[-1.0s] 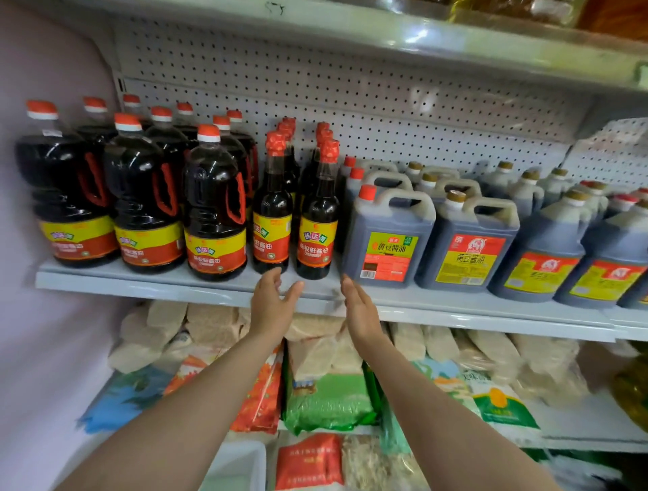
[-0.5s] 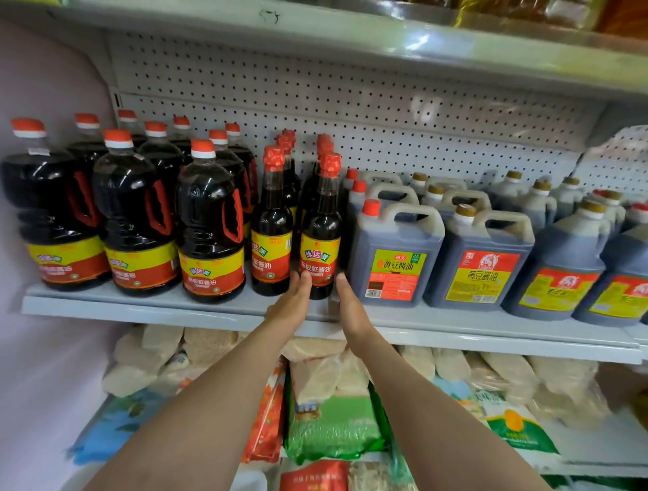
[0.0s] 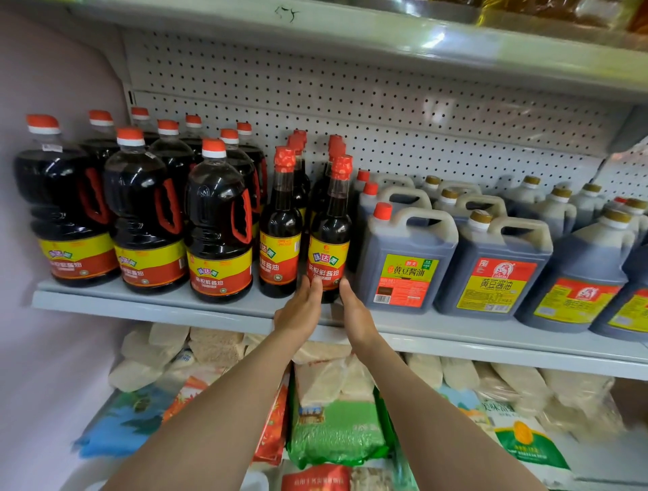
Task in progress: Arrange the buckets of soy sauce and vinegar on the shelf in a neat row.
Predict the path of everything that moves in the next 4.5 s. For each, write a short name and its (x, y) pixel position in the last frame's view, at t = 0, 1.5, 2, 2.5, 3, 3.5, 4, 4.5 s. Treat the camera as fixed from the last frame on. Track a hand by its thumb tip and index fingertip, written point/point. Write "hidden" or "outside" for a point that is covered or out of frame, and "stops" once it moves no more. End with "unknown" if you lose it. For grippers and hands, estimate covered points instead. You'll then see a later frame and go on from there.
left hand: (317, 279)/(308, 274) (405, 437)/(364, 383) outside (423, 460)/(375, 409) (391, 312)/(355, 288) (386, 315)/(346, 290) (393, 313)/(354, 289) (400, 309)/(391, 303)
right hand: (338, 277)/(332, 276) (476, 451)/(474, 410) outside (526, 474)/(525, 425) (434, 329)/(445, 302) (419, 331)/(433, 298) (421, 334)/(432, 298) (488, 329)/(481, 318)

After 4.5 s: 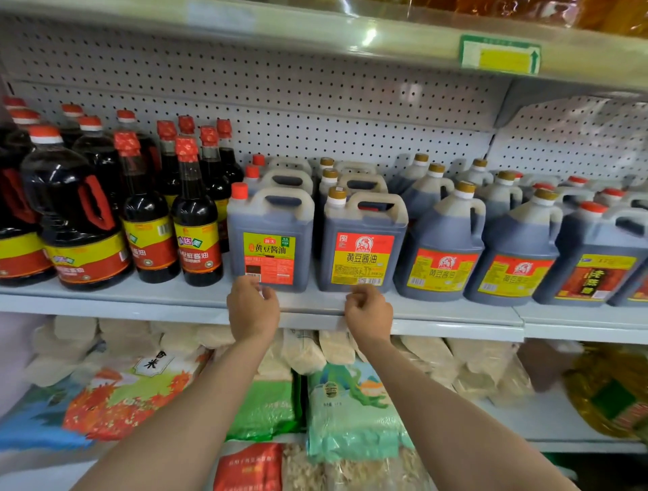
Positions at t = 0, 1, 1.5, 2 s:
left hand: (264, 287)/(259, 282) (343, 294)/(317, 268) stops
right hand: (354, 301)/(352, 291) (376, 308)/(389, 280) stops

